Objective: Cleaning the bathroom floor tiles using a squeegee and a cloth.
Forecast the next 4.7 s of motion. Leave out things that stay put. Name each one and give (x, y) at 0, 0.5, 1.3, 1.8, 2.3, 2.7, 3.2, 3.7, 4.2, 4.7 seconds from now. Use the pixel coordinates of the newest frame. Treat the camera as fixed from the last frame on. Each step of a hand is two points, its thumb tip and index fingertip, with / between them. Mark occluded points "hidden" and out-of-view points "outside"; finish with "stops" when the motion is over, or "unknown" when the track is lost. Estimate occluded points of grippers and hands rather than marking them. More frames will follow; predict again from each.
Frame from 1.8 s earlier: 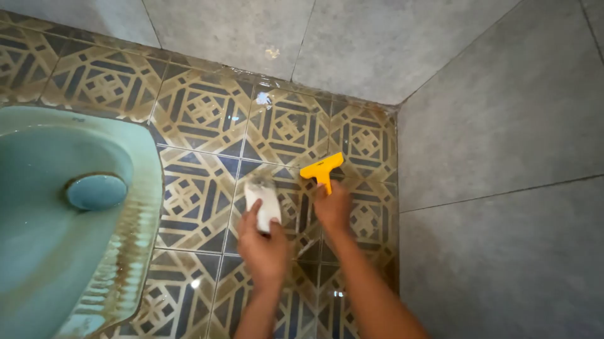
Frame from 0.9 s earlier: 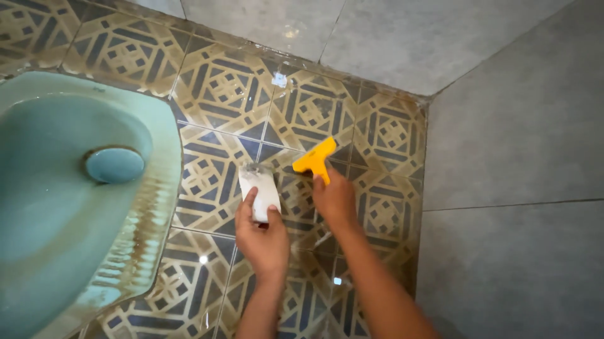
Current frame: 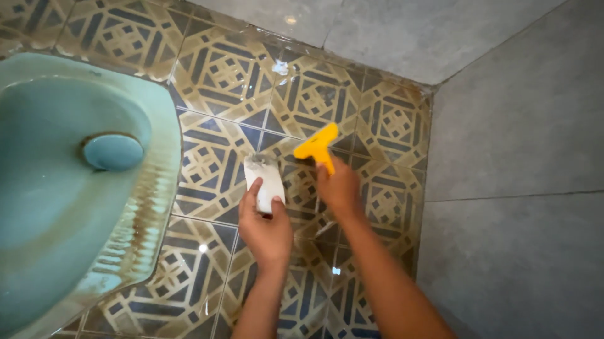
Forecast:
yellow squeegee: (318, 147) (320, 150) (306, 152) (309, 148) (305, 152) (383, 135) (344, 176) (337, 181) (333, 188) (341, 180)
white folded cloth with grey tip: (264, 183) (266, 182) (254, 183) (254, 188) (255, 187) (257, 200) (246, 200) (256, 202) (262, 206) (267, 205)
left hand: (275, 200)/(259, 179) (275, 198)/(259, 178) (265, 199)/(248, 181) (266, 206)/(247, 185) (264, 202)/(249, 182) (267, 216)/(251, 197) (258, 216)/(241, 195) (267, 220)/(250, 198) (272, 221)/(256, 201) (276, 221)/(260, 200)
right hand: (320, 162)/(325, 159) (320, 167)/(327, 169) (310, 169)/(316, 165) (311, 166)/(320, 168) (309, 170)/(317, 168) (390, 158)/(391, 152) (348, 197)/(355, 184) (340, 197)/(344, 194) (340, 202)/(347, 199) (343, 198)/(351, 200)

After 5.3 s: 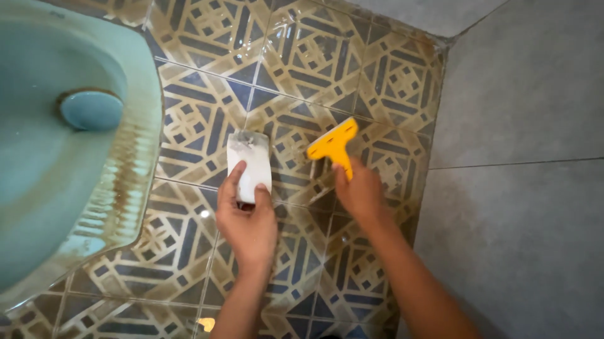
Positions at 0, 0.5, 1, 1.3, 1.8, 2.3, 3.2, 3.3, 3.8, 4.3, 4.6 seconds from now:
yellow squeegee: (335, 145) (329, 147) (328, 161) (332, 156) (333, 157) (334, 160) (334, 160) (341, 153) (329, 166) (341, 154) (331, 164)
white folded cloth with grey tip: (249, 166) (246, 169) (247, 168) (257, 171) (261, 167) (257, 171) (263, 170) (263, 172) (256, 170) (253, 174) (252, 174)
left hand: (258, 187)/(242, 163) (258, 186)/(241, 165) (257, 187)/(239, 164) (266, 191)/(252, 168) (271, 187)/(256, 164) (266, 190)/(250, 166) (273, 190)/(257, 166) (271, 192)/(257, 167) (265, 190)/(250, 167) (263, 194)/(247, 170) (260, 194)/(244, 170)
right hand: (337, 165)/(347, 166) (333, 167)/(341, 167) (332, 180)/(340, 179) (335, 176)/(343, 179) (337, 176)/(348, 178) (336, 178)/(348, 183) (336, 180)/(346, 183) (341, 171)/(352, 178) (331, 184)/(343, 186) (340, 172)/(351, 180) (333, 183)/(345, 185)

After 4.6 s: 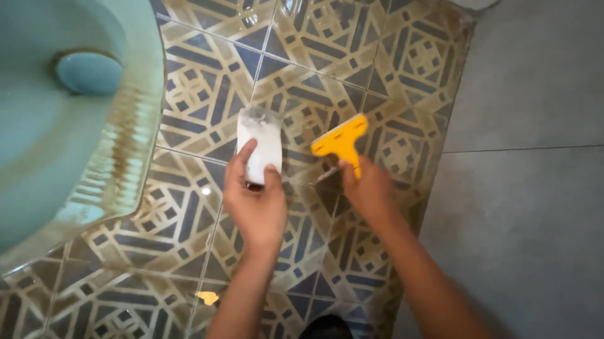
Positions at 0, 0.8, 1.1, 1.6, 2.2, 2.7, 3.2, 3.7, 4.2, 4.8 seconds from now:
yellow squeegee: (342, 142) (340, 140) (332, 130) (333, 127) (333, 128) (339, 129) (332, 133) (341, 141) stops
right hand: (343, 161)/(354, 165) (342, 159)/(353, 164) (332, 151)/(343, 160) (334, 149)/(348, 156) (333, 149)/(347, 156) (340, 149)/(350, 156) (332, 152)/(344, 158) (341, 162)/(354, 164) (338, 160)/(351, 166) (338, 157)/(353, 165)

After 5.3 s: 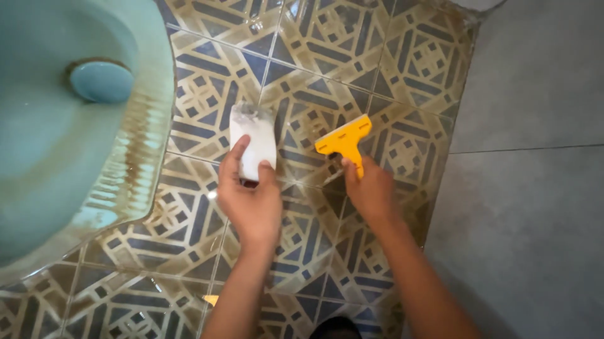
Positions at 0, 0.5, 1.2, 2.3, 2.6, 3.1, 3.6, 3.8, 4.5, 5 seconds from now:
yellow squeegee: (345, 141) (346, 141) (338, 139) (330, 144) (326, 138) (314, 118) (343, 109) (341, 103) (343, 113) (341, 126)
white folded cloth with grey tip: (253, 141) (249, 144) (251, 140) (250, 143) (251, 143) (247, 144) (253, 144) (254, 144) (266, 144) (270, 145)
left hand: (263, 163)/(245, 137) (259, 168)/(241, 140) (261, 163)/(245, 135) (260, 165)/(243, 138) (260, 165)/(244, 139) (258, 167)/(241, 139) (262, 168)/(244, 140) (263, 167)/(247, 139) (273, 168)/(257, 140) (278, 168)/(266, 140)
right hand: (346, 160)/(356, 167) (346, 159)/(356, 166) (338, 158)/(347, 163) (331, 164)/(343, 172) (326, 159)/(341, 167) (315, 138)/(330, 143) (342, 128)/(352, 140) (338, 121)/(348, 129) (343, 134)/(356, 141) (344, 146)/(354, 149)

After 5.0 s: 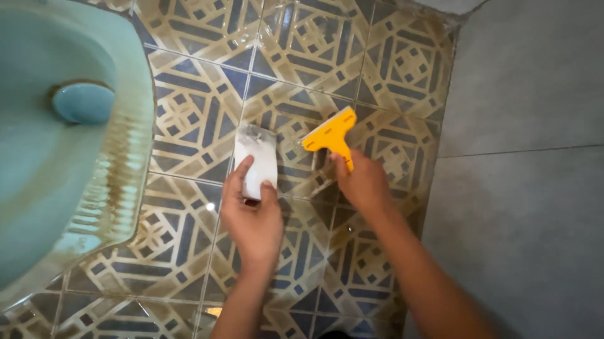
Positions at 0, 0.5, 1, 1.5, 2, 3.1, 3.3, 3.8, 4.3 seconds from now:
yellow squeegee: (331, 136) (330, 137) (332, 135) (329, 139) (336, 146) (325, 157) (331, 156) (330, 146) (344, 146)
white folded cloth with grey tip: (256, 161) (255, 162) (257, 163) (255, 164) (235, 165) (260, 170) stops
left hand: (265, 184)/(251, 157) (263, 185)/(249, 158) (265, 187)/(251, 160) (263, 187)/(247, 162) (245, 189)/(229, 161) (267, 192)/(254, 167) stops
right hand: (335, 156)/(346, 159) (332, 158)/(344, 161) (334, 155)/(347, 160) (330, 160)/(343, 166) (337, 165)/(350, 171) (328, 177)/(343, 185) (332, 176)/(345, 179) (333, 166)/(344, 168) (346, 167)/(361, 173)

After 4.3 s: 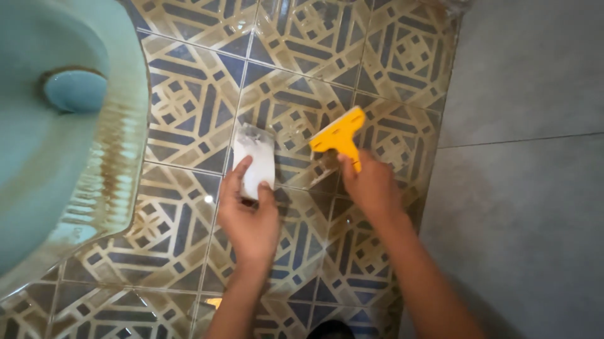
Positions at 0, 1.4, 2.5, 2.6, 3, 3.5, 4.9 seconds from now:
yellow squeegee: (340, 136) (347, 132) (340, 129) (339, 127) (327, 116) (343, 71) (352, 100)
white folded cloth with grey tip: (254, 160) (259, 162) (272, 161) (263, 174) (249, 151) (287, 79) (273, 13)
left hand: (261, 185)/(248, 157) (267, 185)/(254, 158) (280, 185)/(263, 158) (271, 197)/(256, 167) (236, 181)/(241, 142) (286, 99)/(278, 84) (281, 30)/(273, 20)
right hand: (343, 157)/(358, 163) (348, 153)/(365, 160) (341, 140)/(348, 152) (340, 138)/(351, 150) (329, 132)/(331, 136) (336, 91)/(343, 112) (345, 110)/(350, 126)

